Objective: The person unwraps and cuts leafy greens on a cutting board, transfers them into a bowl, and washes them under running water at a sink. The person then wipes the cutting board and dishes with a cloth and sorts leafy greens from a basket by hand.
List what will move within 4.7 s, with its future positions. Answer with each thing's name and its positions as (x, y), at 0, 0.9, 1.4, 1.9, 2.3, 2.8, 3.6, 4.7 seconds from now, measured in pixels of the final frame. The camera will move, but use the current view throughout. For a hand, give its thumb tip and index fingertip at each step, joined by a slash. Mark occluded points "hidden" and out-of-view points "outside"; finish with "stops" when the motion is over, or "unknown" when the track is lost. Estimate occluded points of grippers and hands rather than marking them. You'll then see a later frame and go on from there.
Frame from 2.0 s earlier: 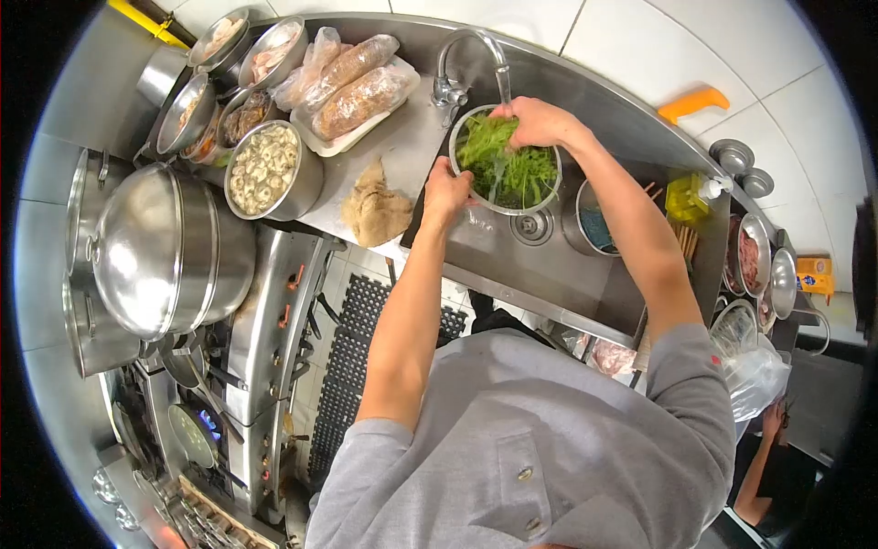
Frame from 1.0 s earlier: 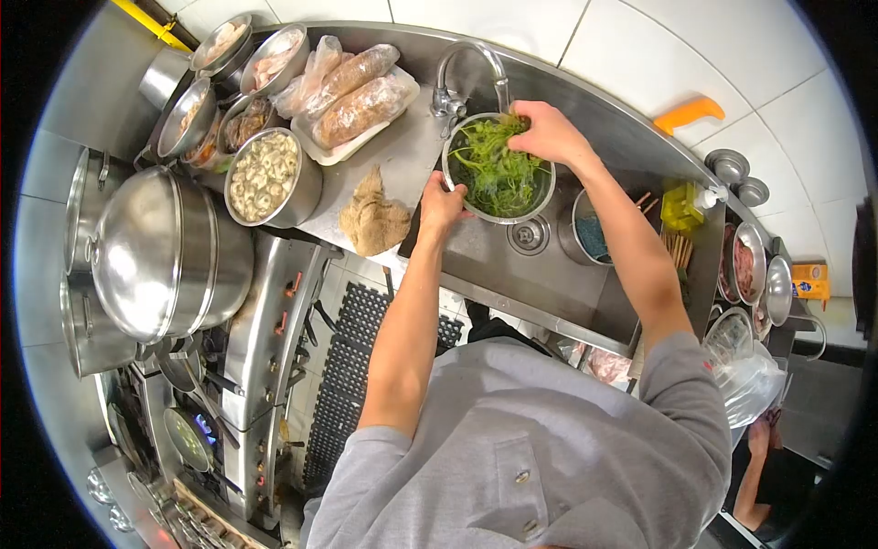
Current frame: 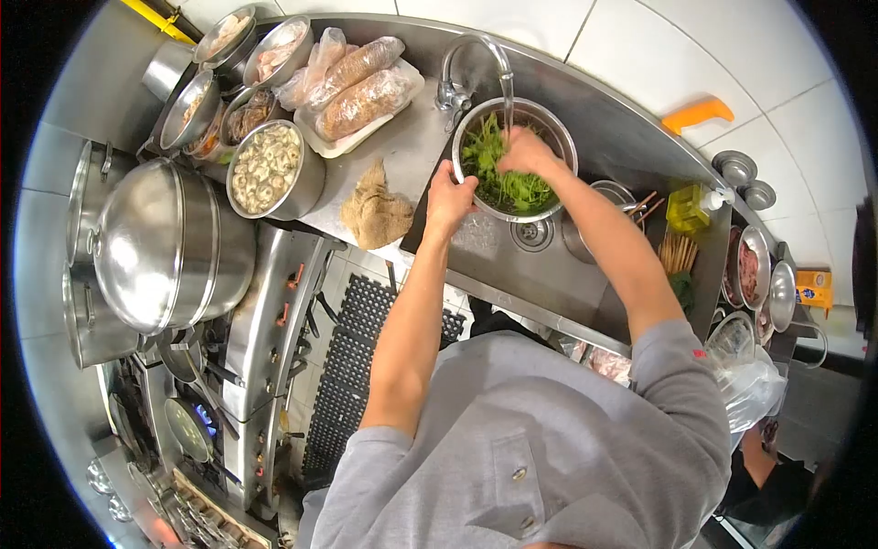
cut leafy greens: (505, 170) (503, 170) (503, 184) (507, 180) (500, 173) (510, 173) (521, 184) (497, 185)
left hand: (474, 179)/(467, 171) (470, 181)/(463, 177) (469, 182)/(464, 176) (469, 181)/(464, 177) (468, 189)/(462, 185) (471, 177)/(464, 173) (473, 195)/(467, 192) (467, 197)/(461, 192)
right hand: (500, 171)/(497, 140) (502, 154)/(487, 125) (504, 183)/(491, 150) (511, 175)/(489, 147) (500, 167)/(495, 137) (519, 165)/(498, 129) (480, 203)/(477, 191) (499, 188)/(490, 154)

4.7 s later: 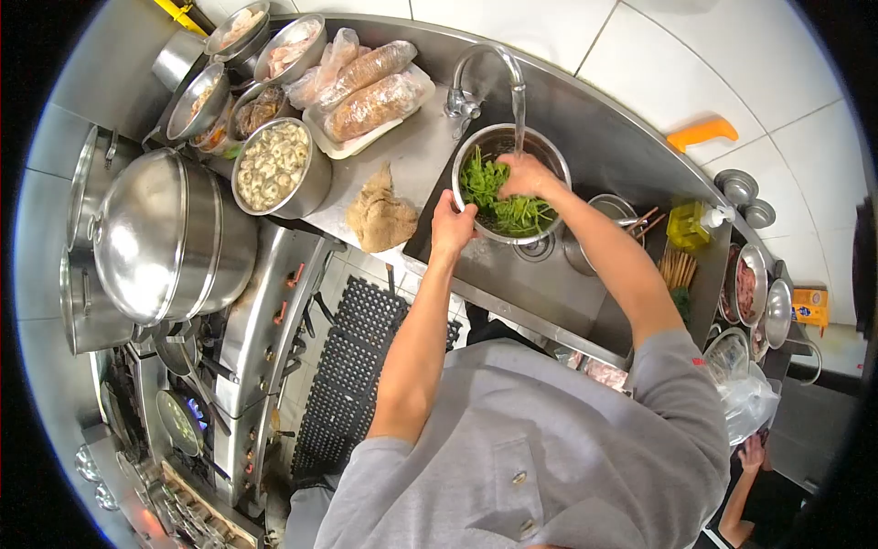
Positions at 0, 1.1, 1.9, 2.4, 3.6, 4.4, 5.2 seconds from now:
cut leafy greens: (502, 195) (505, 173) (506, 188) (504, 177) (509, 196) (505, 188) (507, 198)
right hand: (504, 197)/(496, 164) (509, 163)/(502, 135) (516, 186)/(491, 163) (512, 167)/(503, 139) (505, 193)/(480, 170) (497, 223)/(477, 207) (486, 168)/(489, 159)

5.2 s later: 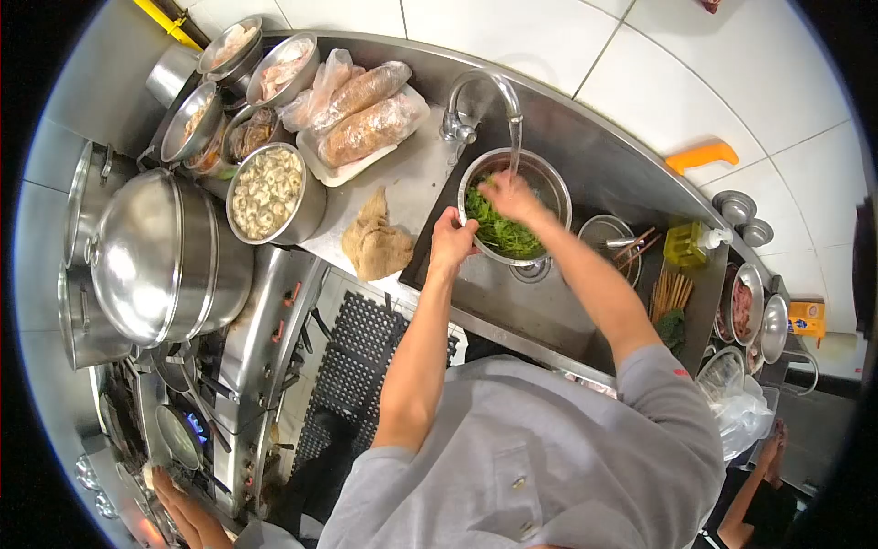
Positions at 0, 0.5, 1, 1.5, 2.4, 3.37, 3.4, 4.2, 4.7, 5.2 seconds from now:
steel colander: (514, 207) (504, 210) (498, 214) (506, 222) stops
cut leafy greens: (503, 222) (500, 217) (504, 200) (507, 226) (505, 235) (490, 237) (489, 236) (493, 239) (500, 238) (510, 234)
left hand: (475, 222)/(470, 221) (469, 231)/(463, 233) (457, 233)/(447, 218) (480, 189)/(489, 180) (539, 150)/(537, 153) (550, 132)/(544, 137) (549, 132)/(544, 137) (540, 156)/(541, 155) (539, 160)/(541, 159) (475, 188)/(473, 192)
right hand: (482, 192)/(485, 183) (498, 207)/(496, 182) (515, 186)/(497, 165) (501, 171)/(497, 176) (492, 194)/(483, 171) (483, 243)/(472, 217) (480, 242)/(471, 216) (515, 232)/(510, 228) (521, 246)/(512, 239) (483, 179)/(481, 189)

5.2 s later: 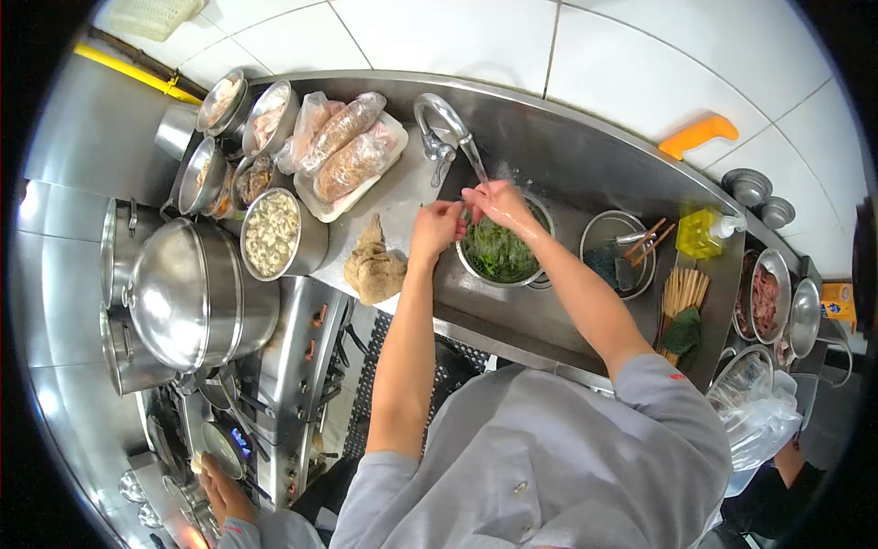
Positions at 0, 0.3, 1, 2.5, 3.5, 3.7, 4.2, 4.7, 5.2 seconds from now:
steel colander: (503, 237) (505, 238) (558, 217) (743, 236) (549, 356) (549, 373) (562, 376) (695, 467) (701, 486)
cut leafy greens: (501, 247) (504, 243) (550, 228) (712, 242) (538, 359) (538, 378) (553, 379) (697, 463) (701, 477)
tan cloth: (373, 265) (373, 265) (378, 263) (375, 273) (384, 279) stops
left hand: (459, 206)/(460, 209) (426, 177)/(423, 166) (394, 283)/(385, 253) (388, 279)/(374, 274) (395, 281)/(386, 258) (396, 288)/(391, 262) (388, 284)/(378, 265) (390, 282)/(370, 281) (392, 282)/(375, 279)
right hand: (468, 195)/(469, 205) (538, 218)/(543, 201) (597, 243)/(594, 235) unknown

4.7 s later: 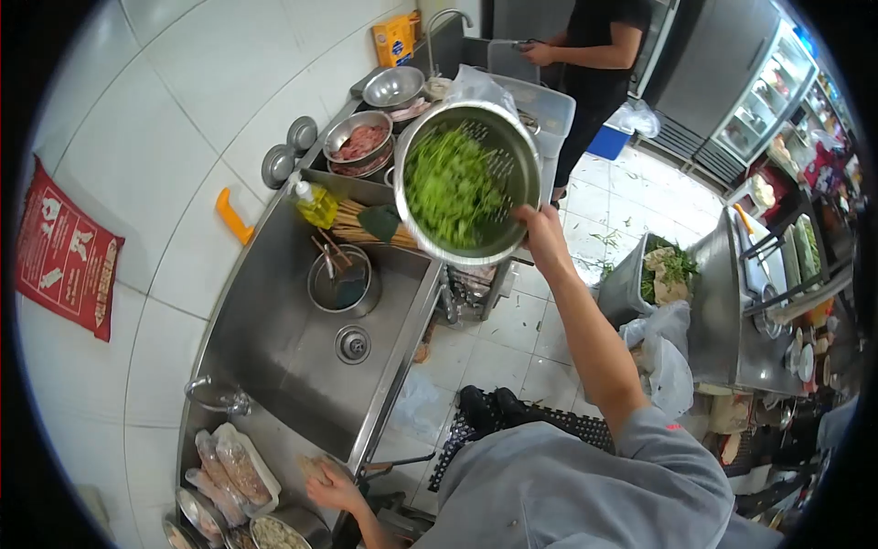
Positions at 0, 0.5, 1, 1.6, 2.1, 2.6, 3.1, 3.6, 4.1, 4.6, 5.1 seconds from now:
steel colander: (466, 183) (516, 159) (516, 159) (516, 159) (516, 159) (516, 159) hidden hidden hidden hidden hidden
cut leafy greens: (453, 185) (509, 163) (509, 163) (509, 163) (509, 163) (509, 163) hidden hidden hidden hidden hidden
tan cloth: (321, 471) (320, 469) (320, 471) (323, 469) (525, 346) (651, 287) (687, 228) (690, 186) (687, 163) (748, 190) (786, 254)
left hand: (322, 465)/(323, 481) (321, 464)/(321, 477) (322, 464)/(318, 476) (323, 462)/(315, 470) (540, 338)/(535, 331) (680, 269)/(680, 254) (705, 203)/(705, 197) (673, 139)/(667, 137) (697, 145)/(695, 154) (741, 160)/(742, 167) (718, 164)/(715, 165)
right hand: (517, 208)/(511, 205) (536, 196)/(530, 201) (511, 204)/(512, 203) (526, 253)/(518, 259) (586, 357)/(577, 354) (657, 291)/(653, 285) (699, 238)/(701, 237) (692, 169)/(693, 167) (696, 156)/(693, 159) (756, 176)/(759, 186) (768, 213)/(770, 219)

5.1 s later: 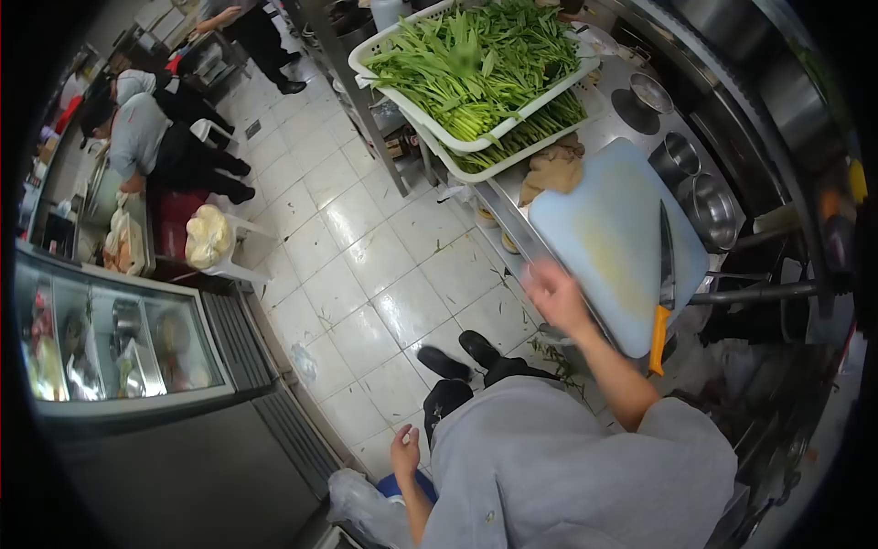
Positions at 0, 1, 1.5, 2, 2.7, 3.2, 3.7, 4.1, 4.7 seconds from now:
white plate: hidden hidden hidden hidden hidden (440, 270) (408, 296) (430, 298) (418, 275)
left hand: (417, 428)/(409, 424) (379, 350)/(379, 353) (382, 311)/(382, 314) (360, 324)/(360, 327) (364, 304)/(365, 308) (421, 252)/(425, 254) (392, 283)/(391, 281) (414, 285)/(413, 282) (402, 259)/(405, 256)
right hand: (532, 281)/(532, 262) (537, 223)/(531, 223) (531, 204)/(527, 206) (529, 207)/(525, 210) (540, 223)/(535, 225) (474, 271)/(484, 264) (590, 299)/(602, 295) (589, 304)/(601, 300) (530, 363)/(528, 359)

